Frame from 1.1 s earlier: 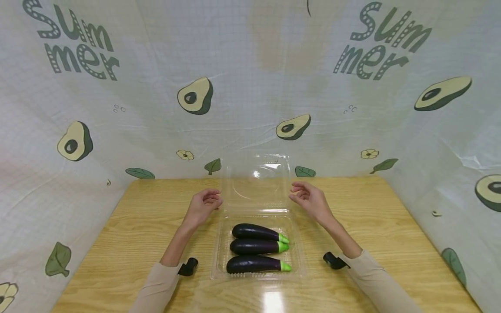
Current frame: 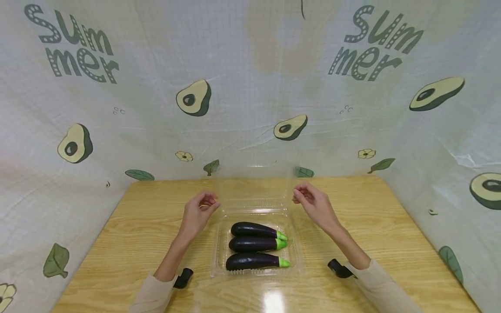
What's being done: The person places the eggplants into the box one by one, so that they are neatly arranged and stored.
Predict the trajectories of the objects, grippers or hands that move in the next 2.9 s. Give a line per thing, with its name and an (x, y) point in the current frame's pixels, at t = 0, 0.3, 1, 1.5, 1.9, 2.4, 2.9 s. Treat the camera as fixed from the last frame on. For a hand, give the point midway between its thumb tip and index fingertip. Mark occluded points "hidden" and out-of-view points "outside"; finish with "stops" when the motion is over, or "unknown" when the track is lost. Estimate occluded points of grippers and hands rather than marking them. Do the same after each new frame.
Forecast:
clear plastic hinged box lid: (256, 186) (256, 191) (255, 207) (255, 225) (256, 234) stops
left hand: (218, 203) (217, 207) (212, 214) (214, 222) (215, 227) (216, 231) (215, 248)
right hand: (297, 194) (298, 198) (302, 213) (303, 223) (301, 230) (300, 239) (304, 252)

